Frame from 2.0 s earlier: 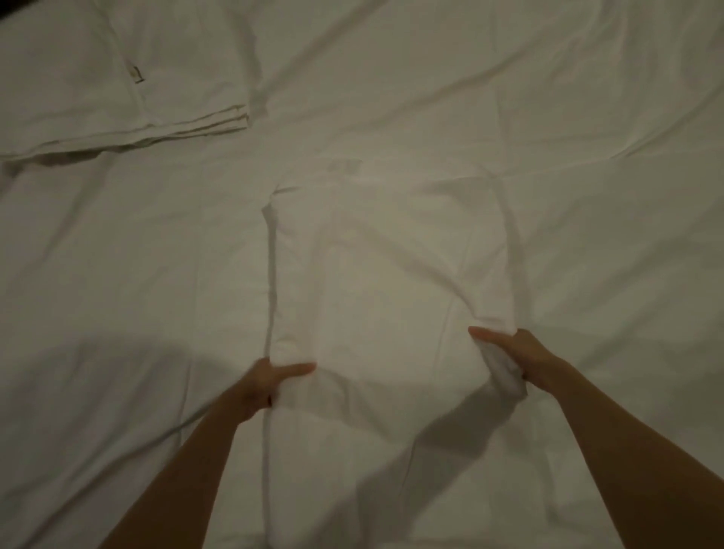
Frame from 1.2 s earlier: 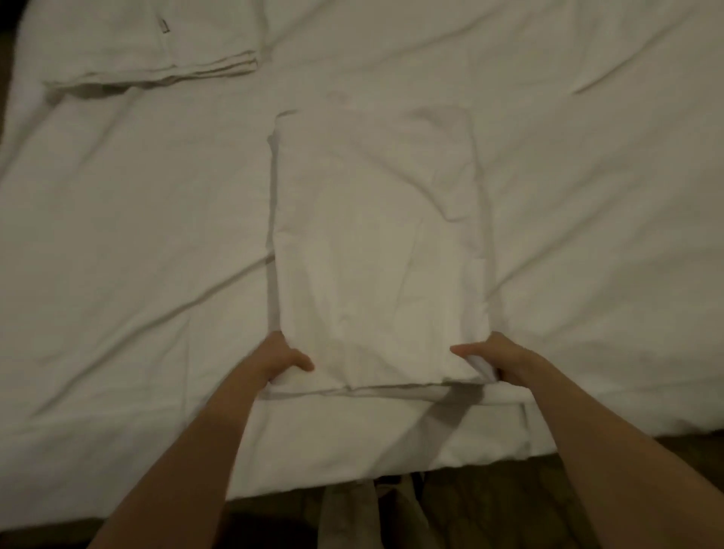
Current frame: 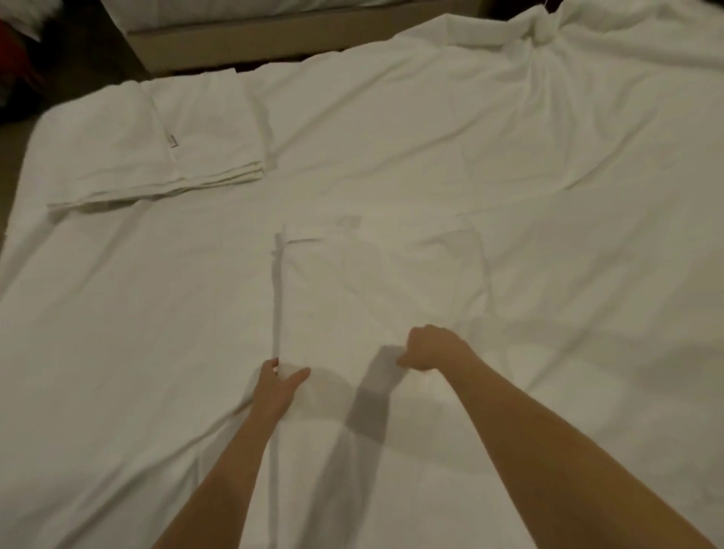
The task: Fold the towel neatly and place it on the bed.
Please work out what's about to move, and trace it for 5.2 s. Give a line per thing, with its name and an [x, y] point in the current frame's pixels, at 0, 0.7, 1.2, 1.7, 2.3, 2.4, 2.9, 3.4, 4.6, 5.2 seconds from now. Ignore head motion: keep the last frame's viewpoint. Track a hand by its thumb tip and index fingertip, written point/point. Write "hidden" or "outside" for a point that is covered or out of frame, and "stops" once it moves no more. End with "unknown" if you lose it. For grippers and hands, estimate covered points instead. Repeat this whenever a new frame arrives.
large white sheet: [396, 385] [461, 329] [596, 322] [574, 322] [584, 352] [590, 355] [600, 359] [584, 337] [558, 295] [558, 307]
left hand: [315, 371]/[285, 365] [490, 337]/[440, 297] [707, 325]/[640, 270] [515, 333]/[453, 342] [524, 381]/[516, 379] [525, 386]/[517, 383] [562, 440]/[534, 429] [460, 271]/[439, 246] [432, 215]/[445, 212] [446, 212]/[438, 222]
right hand: [395, 355]/[411, 346] [394, 235]/[392, 219] [624, 195]/[603, 196] [619, 255]/[604, 281] [659, 369]/[656, 363] [675, 370]/[672, 374] [720, 444]/[714, 433] [576, 240]/[574, 222] [501, 198]/[509, 211] [577, 209]/[576, 218]

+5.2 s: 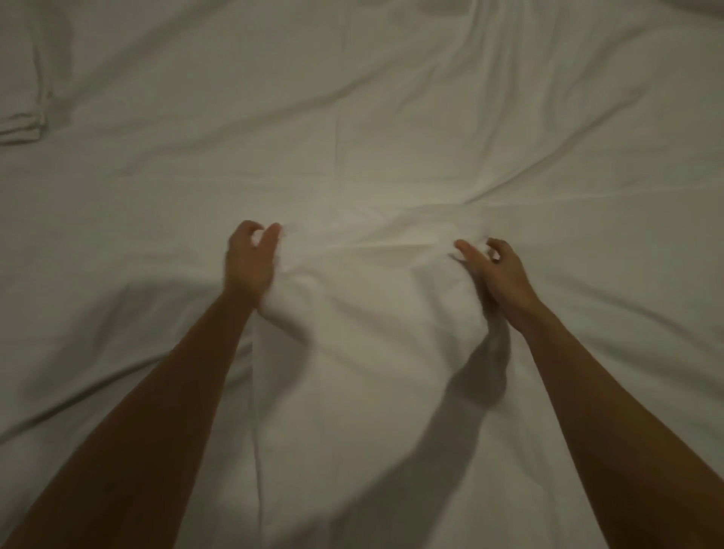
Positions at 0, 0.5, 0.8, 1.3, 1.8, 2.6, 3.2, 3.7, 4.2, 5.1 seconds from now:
large white sheet: [396, 379] [385, 392] [379, 421] [383, 465] [372, 464] [388, 481] [260, 487] [85, 451] [44, 435] outside
left hand: [276, 224]/[269, 234] [298, 367]/[295, 364] [303, 431]/[302, 421] [300, 496]/[294, 454] outside [274, 389]/[278, 383] [103, 383]/[124, 335] outside outside outside
right hand: [457, 243]/[468, 249] [459, 297]/[461, 311] [477, 369]/[480, 385] [514, 466]/[518, 496] outside outside/[310, 528] outside outside outside outside/[33, 308]

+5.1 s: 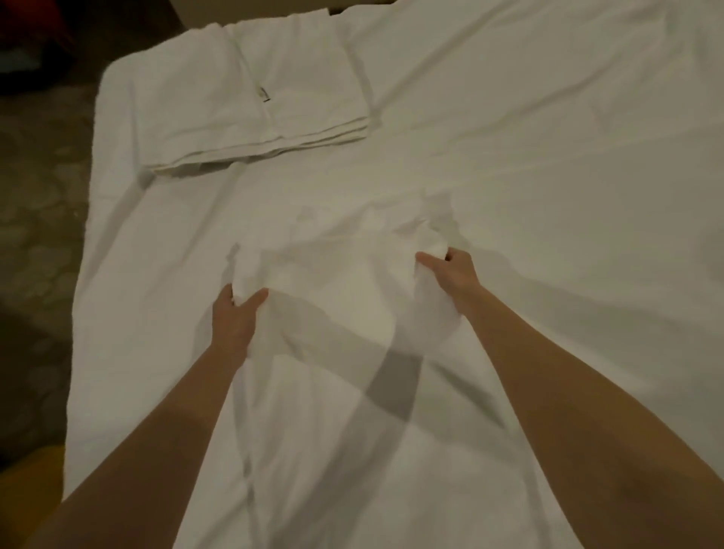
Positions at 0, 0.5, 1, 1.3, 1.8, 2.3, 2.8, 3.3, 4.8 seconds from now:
large white sheet: [379, 368] [381, 387] [393, 392] [389, 388] [375, 409] [530, 339] [609, 334] [599, 328] [599, 341]
left hand: [265, 288]/[252, 281] [290, 350]/[275, 356] [308, 508]/[284, 489] [300, 480]/[276, 465] [359, 465]/[358, 452] [666, 427]/[623, 400] outside/[699, 371] [513, 358]/[462, 347] [534, 509]/[539, 507]
right hand: [418, 251]/[424, 253] [439, 302]/[449, 314] [506, 510]/[508, 500] [476, 449]/[482, 442] [271, 371]/[287, 341] [499, 225]/[489, 231] [669, 251]/[653, 246] [684, 348]/[673, 343] outside

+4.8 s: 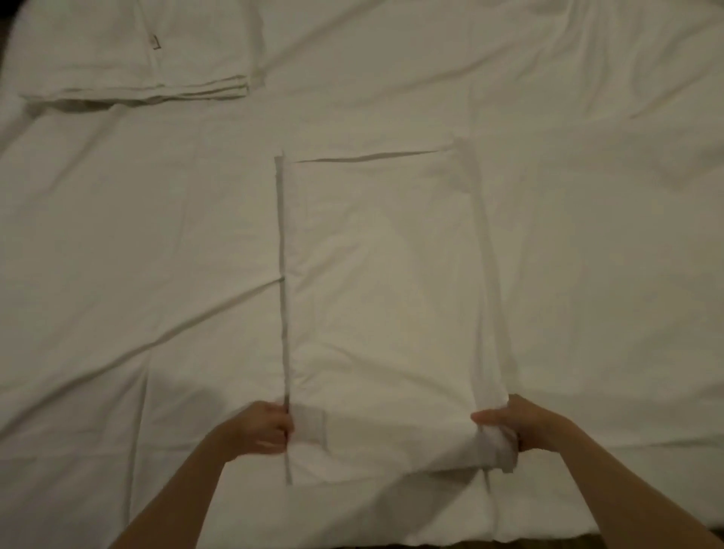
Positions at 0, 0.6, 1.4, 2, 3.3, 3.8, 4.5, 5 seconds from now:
large white sheet: [396, 306] [389, 275] [387, 256] [399, 287] hidden hidden [375, 263] [375, 263]
left hand: [291, 433]/[297, 431] [304, 173]/[282, 161] [301, 159]/[290, 160] [321, 278]/[313, 281] unknown
right hand: [468, 422]/[478, 419] [437, 170]/[445, 180] [437, 136]/[451, 120] [453, 264]/[469, 250] unknown

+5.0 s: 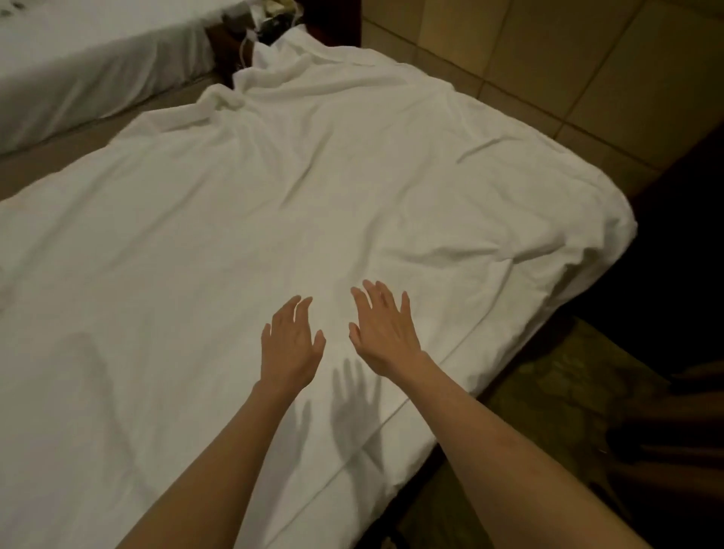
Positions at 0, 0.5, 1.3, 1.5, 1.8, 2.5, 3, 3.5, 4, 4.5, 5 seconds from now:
large white sheet: [260, 374] [260, 374] [446, 255] [455, 249] [441, 248] [416, 254] [412, 225] [413, 222] [419, 245] [204, 417] [204, 417]
left hand: [319, 327]/[306, 296] [449, 239]/[435, 214] [524, 254]/[500, 218] [518, 261]/[501, 217] [514, 262]/[507, 228] [504, 213]/[488, 197] [448, 169]/[453, 163] [459, 174]/[456, 156] [492, 211]/[473, 196] [521, 215]/[496, 199] [401, 213]/[363, 195]
right hand: [353, 316]/[356, 281] [465, 226]/[468, 204] [530, 226]/[535, 226] [533, 214]/[530, 217] [543, 208]/[545, 216] [516, 215]/[524, 217] [463, 186]/[475, 182] [466, 179]/[474, 181] [507, 213]/[514, 215] [526, 197]/[518, 185] [429, 188]/[406, 166]

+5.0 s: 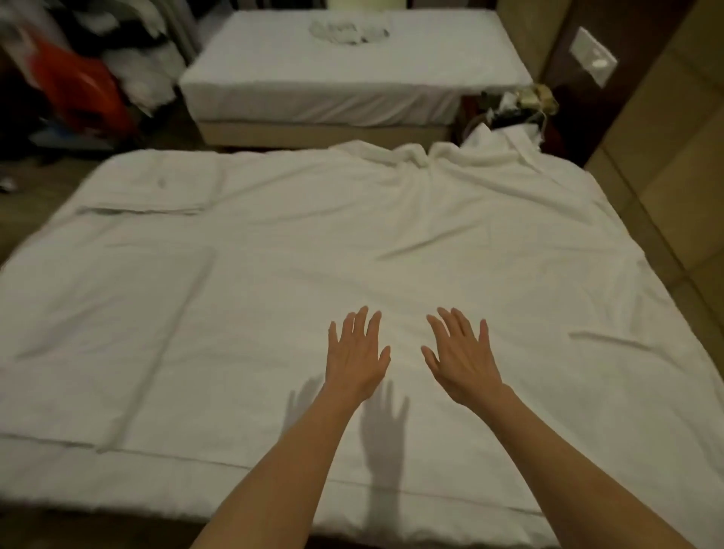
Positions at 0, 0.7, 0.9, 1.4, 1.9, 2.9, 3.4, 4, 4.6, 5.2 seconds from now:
large white sheet: [249, 357] [249, 357] [249, 357] [249, 357] [235, 356] [298, 376] [299, 379] [301, 379] [290, 379] [299, 357]
left hand: [387, 340]/[376, 306] outside outside [38, 344]/[37, 338] [51, 335]/[55, 322] [252, 357]/[256, 340] [187, 353]/[178, 357] [168, 391]/[173, 391] [188, 342]/[187, 346] [209, 314]/[211, 319]
right hand: [425, 341]/[432, 311] [73, 287]/[93, 259] [26, 303]/[44, 276] [54, 330]/[70, 311] [43, 312]/[84, 295] [276, 305]/[291, 300] [274, 365]/[286, 378] [255, 405]/[265, 411] [284, 327]/[292, 332] [199, 292]/[235, 292]

